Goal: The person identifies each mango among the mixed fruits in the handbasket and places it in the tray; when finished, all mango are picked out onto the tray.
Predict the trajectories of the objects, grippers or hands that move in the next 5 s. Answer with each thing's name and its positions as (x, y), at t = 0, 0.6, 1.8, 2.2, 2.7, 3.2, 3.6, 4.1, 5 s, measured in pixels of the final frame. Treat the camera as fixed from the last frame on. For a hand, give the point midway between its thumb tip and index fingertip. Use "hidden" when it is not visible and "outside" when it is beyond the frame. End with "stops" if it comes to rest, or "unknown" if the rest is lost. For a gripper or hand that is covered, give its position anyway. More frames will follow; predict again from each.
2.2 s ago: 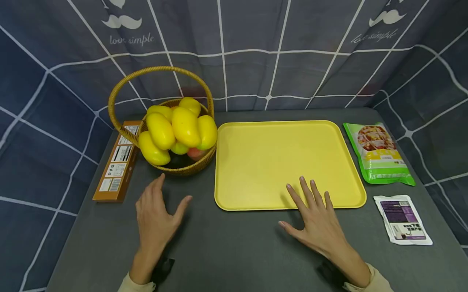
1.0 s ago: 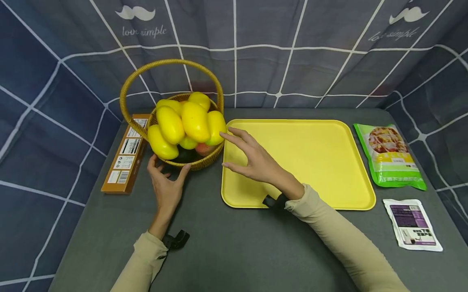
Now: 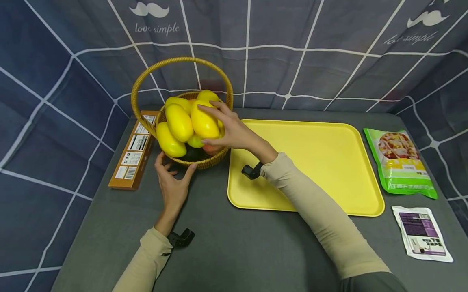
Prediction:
yellow mango: (205, 119) (212, 119) (257, 130) (254, 135) (252, 137) (252, 138) (251, 139) (255, 142) (255, 142)
right hand: (198, 124) (204, 123) (249, 132) (247, 136) (244, 137) (243, 138) (244, 139) (229, 130) (214, 130)

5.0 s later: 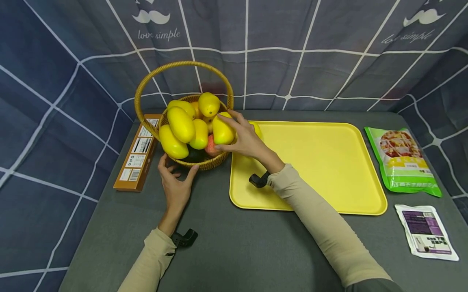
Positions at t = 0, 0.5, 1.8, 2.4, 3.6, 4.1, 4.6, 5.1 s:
yellow mango: (224, 129) (224, 129) (253, 127) (273, 134) (274, 139) stops
right hand: (214, 131) (215, 131) (248, 132) (267, 137) (268, 142) (268, 142) (268, 139) (232, 132)

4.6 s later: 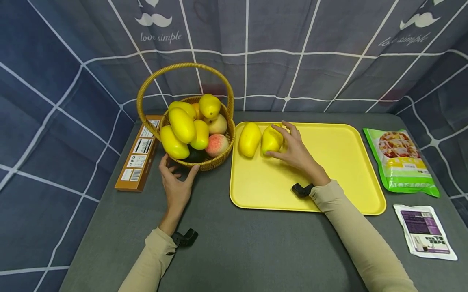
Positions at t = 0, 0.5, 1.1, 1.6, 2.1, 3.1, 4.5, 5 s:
yellow mango: (182, 125) (182, 125) (182, 125) (182, 123) (183, 123) (224, 130) (293, 130) (295, 139)
right hand: (268, 140) (232, 132) (182, 126) (176, 129) (178, 129) (221, 137) (293, 135) (296, 140)

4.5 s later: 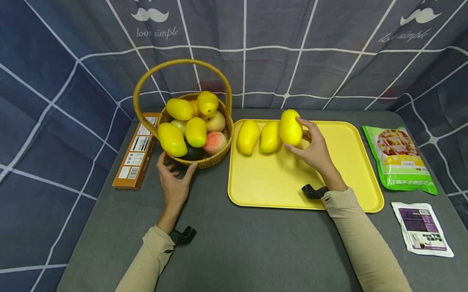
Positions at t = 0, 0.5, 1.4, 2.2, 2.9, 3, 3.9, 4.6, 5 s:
yellow mango: (291, 127) (293, 137) stops
yellow mango: (196, 132) (196, 132) (196, 132) (196, 132) (196, 132) (196, 132) (195, 132) (197, 133) (206, 136)
right hand: (291, 132) (295, 138) (296, 137) (263, 129) (195, 132) (191, 131) (186, 134) (189, 137) (198, 140)

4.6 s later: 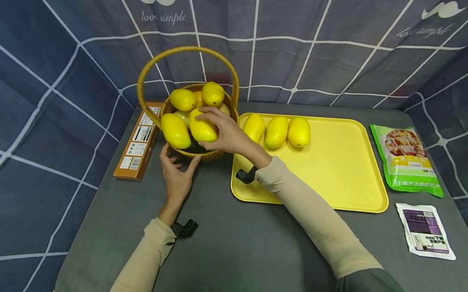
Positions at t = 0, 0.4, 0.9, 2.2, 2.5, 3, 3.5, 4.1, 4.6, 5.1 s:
yellow mango: (203, 127) (212, 129) (230, 140) (253, 168) (251, 169) (252, 172) (253, 178) stops
right hand: (194, 130) (203, 133) (225, 146) (246, 172) (245, 175) (246, 176) (245, 178) (237, 164) (196, 139) (173, 130)

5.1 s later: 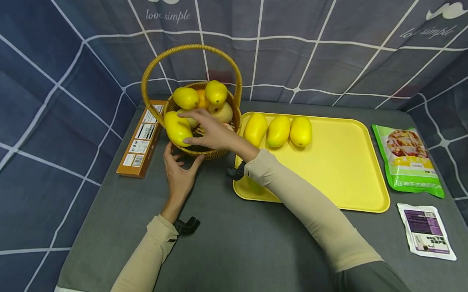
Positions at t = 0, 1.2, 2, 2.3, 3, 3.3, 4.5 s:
yellow mango: (178, 129) (178, 128) (203, 127) (217, 130) (247, 139) (260, 144) (284, 172)
right hand: (177, 128) (169, 129) (195, 131) (211, 134) (240, 145) (255, 150) (279, 176)

